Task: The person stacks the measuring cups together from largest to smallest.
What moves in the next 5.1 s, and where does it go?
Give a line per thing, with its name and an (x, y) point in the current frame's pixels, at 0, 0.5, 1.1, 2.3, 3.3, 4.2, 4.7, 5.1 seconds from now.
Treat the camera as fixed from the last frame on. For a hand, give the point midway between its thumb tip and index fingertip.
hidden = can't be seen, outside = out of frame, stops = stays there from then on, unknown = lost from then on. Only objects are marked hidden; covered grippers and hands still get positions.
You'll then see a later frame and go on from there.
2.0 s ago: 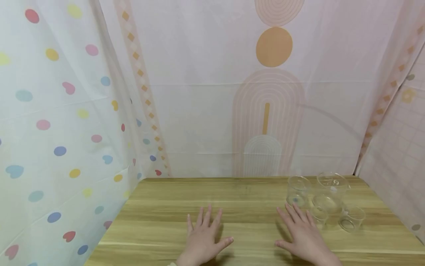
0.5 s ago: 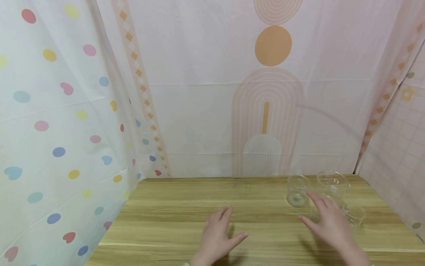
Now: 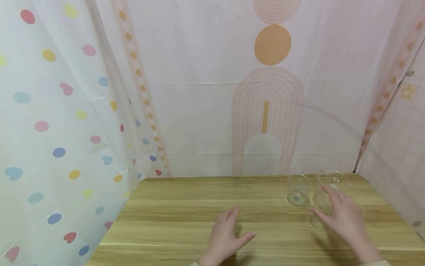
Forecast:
large clear measuring cup: (330, 188) (330, 188) (330, 188) (330, 188) (329, 190) (331, 185) (331, 179) (328, 178)
left hand: (236, 218) (244, 220) (251, 219) (263, 220) (270, 218) (277, 206) (280, 198) (279, 191)
right hand: (305, 196) (315, 190) (320, 181) (320, 176) (320, 179) (320, 171) (321, 167) (315, 165)

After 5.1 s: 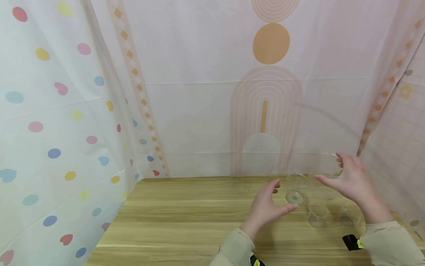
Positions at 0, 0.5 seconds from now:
large clear measuring cup: (327, 178) (318, 181)
right hand: (314, 165) (303, 168)

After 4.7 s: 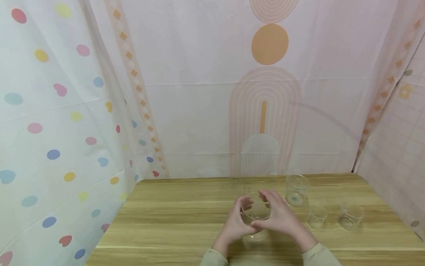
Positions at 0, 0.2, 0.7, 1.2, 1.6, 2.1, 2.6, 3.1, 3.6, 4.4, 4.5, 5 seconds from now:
right hand: (244, 206) (244, 206) (243, 207) (244, 207) (248, 206) (253, 208) (258, 209) (263, 206) (269, 201) (279, 189) (279, 188) (281, 182)

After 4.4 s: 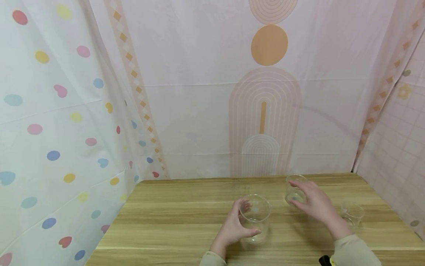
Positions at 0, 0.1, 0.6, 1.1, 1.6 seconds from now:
right hand: (279, 189) (280, 188) (282, 182) (281, 179) (280, 178)

